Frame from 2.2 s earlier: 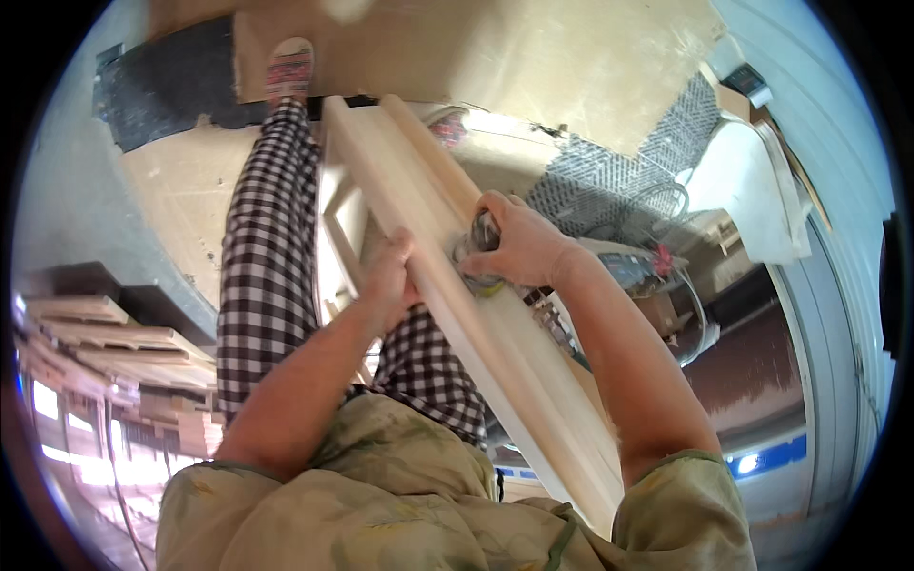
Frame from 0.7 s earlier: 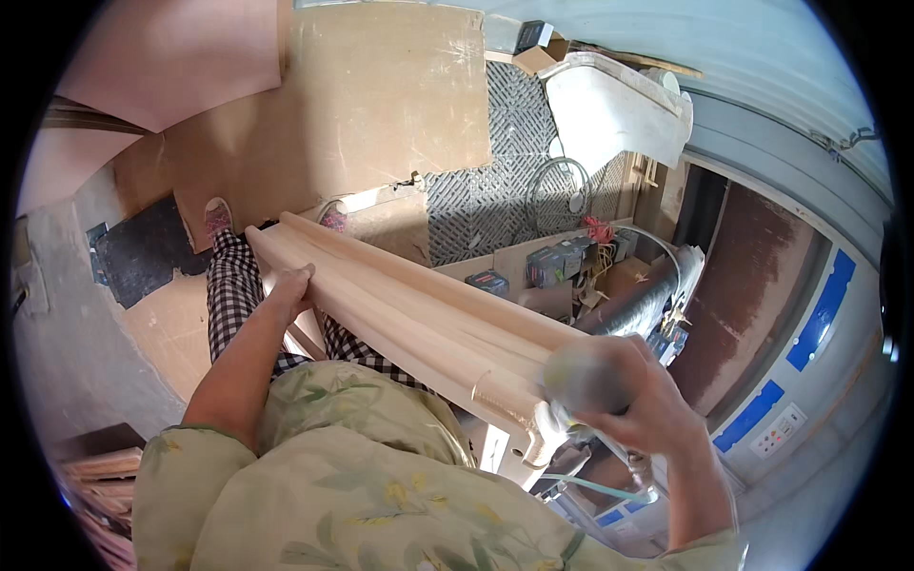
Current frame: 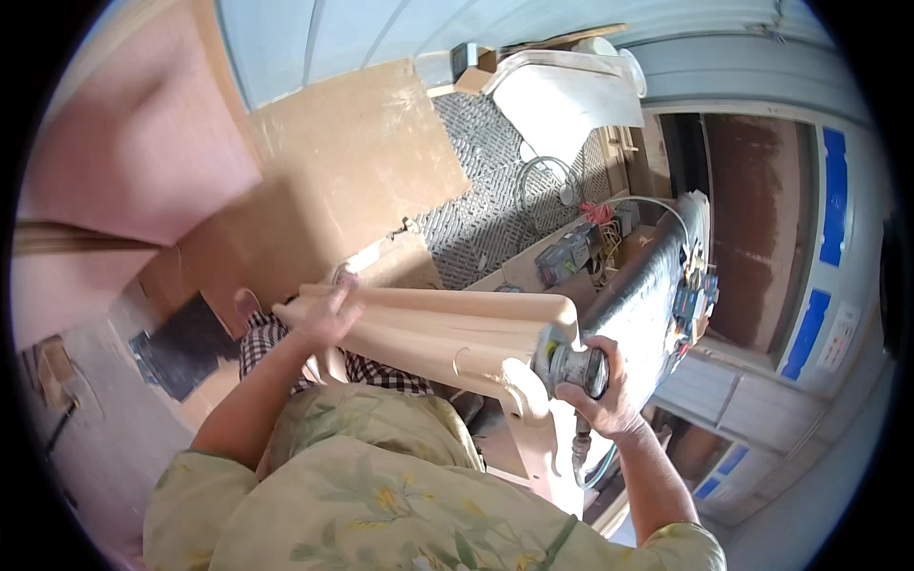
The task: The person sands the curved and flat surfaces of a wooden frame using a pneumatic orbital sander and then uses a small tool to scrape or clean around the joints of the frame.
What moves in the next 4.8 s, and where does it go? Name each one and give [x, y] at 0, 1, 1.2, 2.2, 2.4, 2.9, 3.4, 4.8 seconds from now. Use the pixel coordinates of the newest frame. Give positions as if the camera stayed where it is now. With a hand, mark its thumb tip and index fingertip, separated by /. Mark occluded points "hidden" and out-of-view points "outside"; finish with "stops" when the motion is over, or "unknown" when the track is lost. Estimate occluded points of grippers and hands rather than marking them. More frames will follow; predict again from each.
curved wooden frame: [436, 340] [492, 359] [520, 401] [544, 498] [550, 515] [540, 557] [496, 514] [543, 465]
silver pneumatic sander: [571, 368] [564, 457] [462, 517] [470, 562] outside outside hidden [543, 560]
green air hose: [600, 468] [595, 568] outside [521, 540] [532, 546] [532, 565] [555, 565] [555, 565]
left hand: [366, 313]/[354, 292] [459, 295]/[499, 250] [520, 434]/[562, 424] [580, 490]/[593, 484] [598, 507]/[609, 506] [579, 557]/[585, 557] [525, 533]/[527, 530] [547, 549]/[555, 546]
right hand: [562, 396]/[588, 345] [578, 537]/[605, 530] outside outside outside outside outside/[475, 567] [468, 564]/[470, 558]

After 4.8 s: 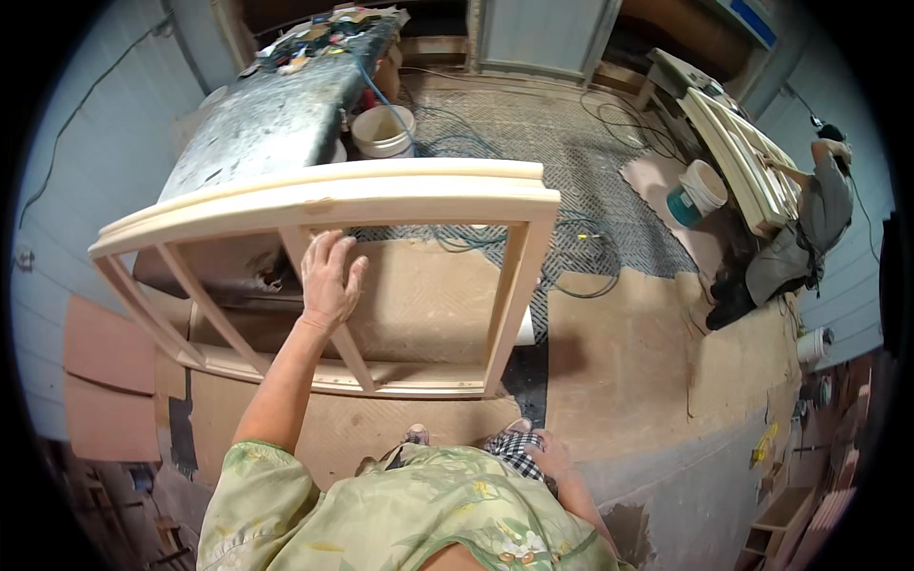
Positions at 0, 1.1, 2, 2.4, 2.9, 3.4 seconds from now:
curved wooden frame: [328, 221] [373, 209] [274, 190] [146, 352] stops
red and green orbital sander: [337, 46] [337, 46] [337, 46] [337, 46] [345, 47] [381, 43]
left hand: [362, 258]/[353, 237] [397, 222]/[396, 232] [379, 199]/[357, 200] [326, 102]/[316, 99] [324, 100]/[316, 97] [364, 47]/[365, 53]
right hand: [531, 448]/[540, 434] [577, 235]/[570, 227] [433, 93]/[428, 92] [359, 46]/[361, 36] [354, 46]/[342, 41] [385, 37]/[377, 45]

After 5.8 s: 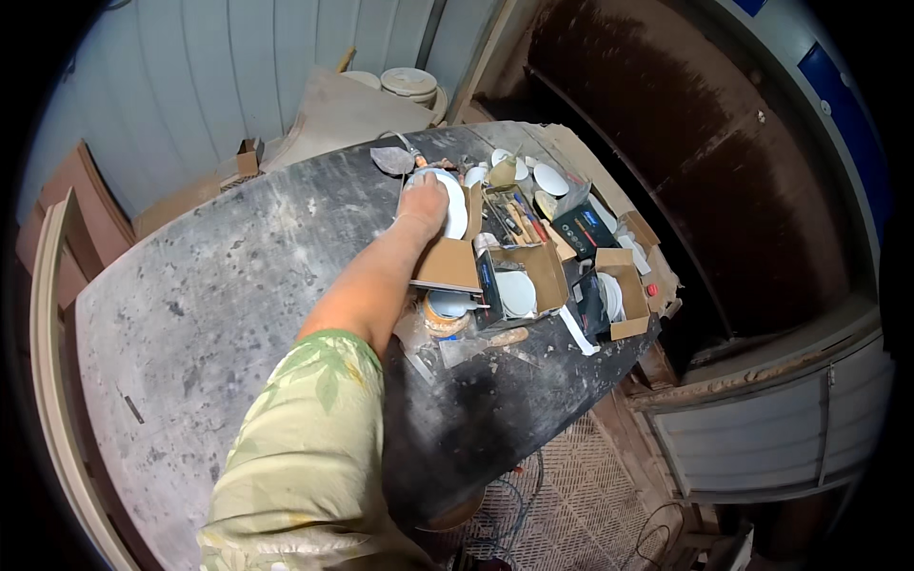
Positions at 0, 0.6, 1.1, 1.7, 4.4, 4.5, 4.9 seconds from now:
curved wooden frame: [57, 393] [57, 393] [57, 393] [57, 393] [118, 437] [117, 433] [111, 427]
red and green orbital sander: hidden [493, 551] [451, 548] outside [94, 497] [69, 443] [83, 484]
white sanding disc: [446, 203] [448, 218] [415, 542] outside hidden hidden hidden
left hand: [435, 204]/[434, 191] [418, 225]/[431, 207] [381, 541]/[381, 527] outside unknown
right hand: [486, 553]/[495, 548] [488, 536]/[497, 525] [464, 522]/[439, 510] outside [84, 473]/[70, 457] [77, 452]/[66, 435] [90, 484]/[83, 478]

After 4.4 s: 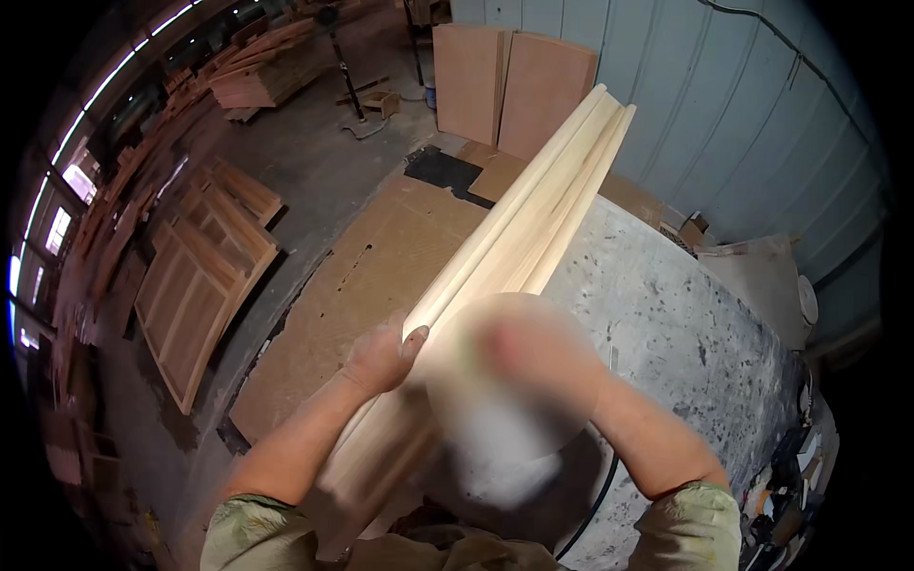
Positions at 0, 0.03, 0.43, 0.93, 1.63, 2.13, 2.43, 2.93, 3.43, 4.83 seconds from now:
curved wooden frame: [478, 285] [485, 283] [492, 265] [488, 280] [495, 307] [468, 363] [482, 383] [475, 367] [457, 436] [316, 531]
red and green orbital sander: [500, 350] [538, 280] [507, 328] [533, 299] [589, 236] [593, 245] [539, 306] [588, 241] [545, 275] [366, 516]
left hand: [424, 332]/[406, 327] [427, 332]/[409, 327] [417, 342]/[406, 328] [411, 359]/[400, 334] [436, 336]/[415, 318] [456, 323]/[433, 324] [451, 339]/[435, 319] [418, 401]/[405, 357] [403, 399]/[385, 365] [268, 569]/[252, 550]
right hand: [525, 324]/[517, 285] [541, 301]/[535, 265] [519, 340]/[497, 313] [537, 313]/[554, 273] [589, 235]/[595, 208] [576, 257]/[578, 219] [519, 332]/[533, 281] [567, 265]/[586, 223] [534, 296]/[538, 252] [357, 534]/[367, 490]

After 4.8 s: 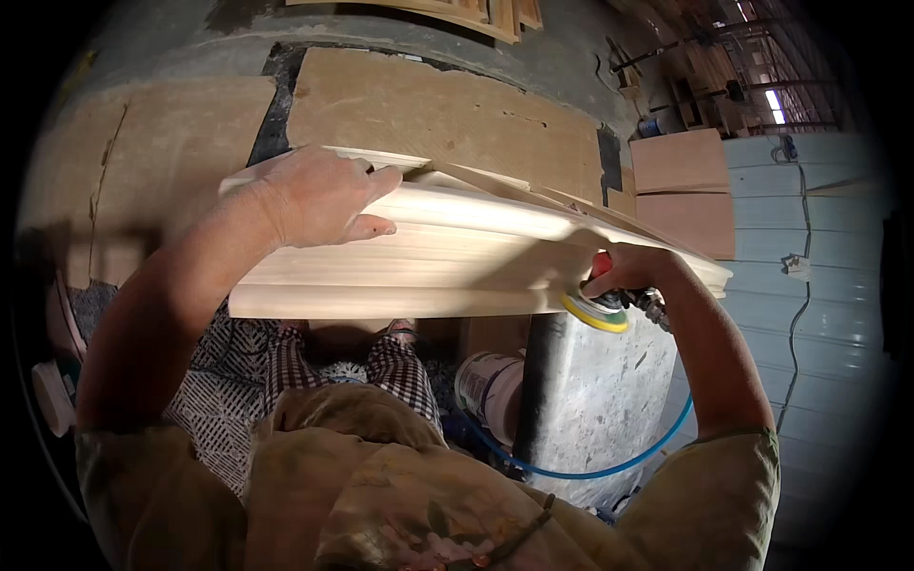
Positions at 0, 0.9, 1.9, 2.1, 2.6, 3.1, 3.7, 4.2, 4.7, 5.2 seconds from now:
curved wooden frame: [478, 250] [457, 253] [439, 229] [448, 247] [417, 262] [437, 249] [538, 283] [547, 267] [465, 270] [449, 273]
red and green orbital sander: [600, 293] [635, 300] [372, 329] [463, 323] [616, 312] [379, 326] [600, 325] [603, 336] [533, 333] [385, 347]
left hand: [376, 229]/[372, 184] [315, 243]/[312, 196] [377, 227]/[365, 206] [350, 235]/[339, 214] [336, 228]/[330, 207] [360, 212]/[349, 196] [368, 239]/[365, 198] [399, 245]/[390, 210] [364, 241]/[378, 190] [356, 232]/[373, 199]
right hand: [591, 299]/[605, 278] [619, 297]/[644, 293] [350, 338]/[398, 293] [444, 328]/[481, 289] [600, 312]/[622, 301] [374, 350]/[428, 299] [594, 319]/[621, 321] [607, 334]/[620, 344] [532, 337]/[576, 326] [366, 363]/[415, 348]

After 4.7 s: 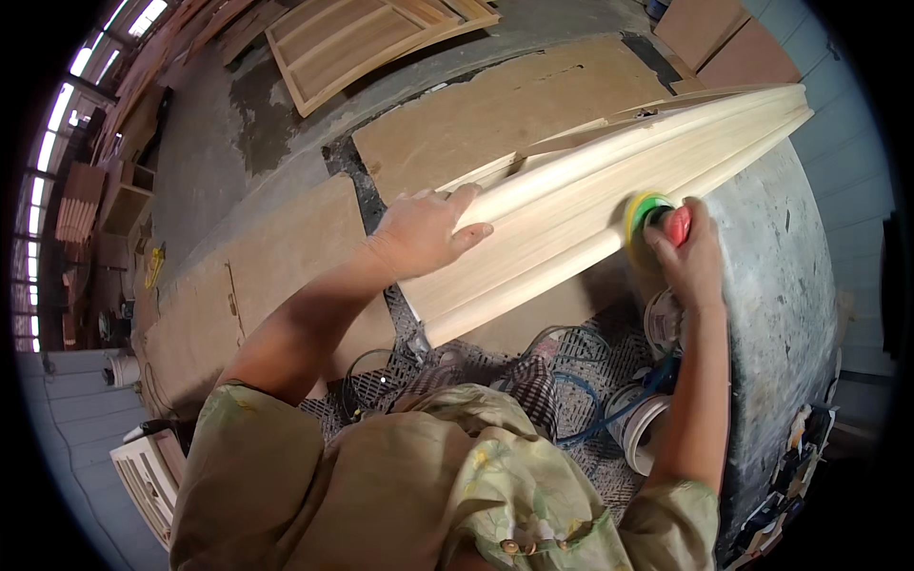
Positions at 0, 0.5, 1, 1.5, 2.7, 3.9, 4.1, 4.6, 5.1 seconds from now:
curved wooden frame: [571, 207] [558, 214] [552, 196] [556, 191] [612, 184] [620, 170] [606, 179] [609, 179] [630, 184]
red and green orbital sander: [658, 228] [540, 300] [563, 256] [384, 263] [473, 191] [510, 199] [629, 120] [644, 119] [669, 113]
left hand: [480, 230]/[468, 190] [469, 226]/[469, 199] [412, 198]/[446, 202] [421, 238]/[432, 221] [369, 263]/[393, 253] [447, 277]/[395, 252] [456, 276]/[403, 253] [464, 283]/[411, 254] [520, 248]/[474, 225]
right hand: [659, 231]/[688, 201] [532, 323]/[563, 286] [548, 279]/[579, 228] [395, 261]/[392, 203] [476, 194]/[470, 160] [515, 189]/[506, 149] [620, 123]/[623, 93] [641, 129]/[651, 96] [665, 130]/[681, 99]

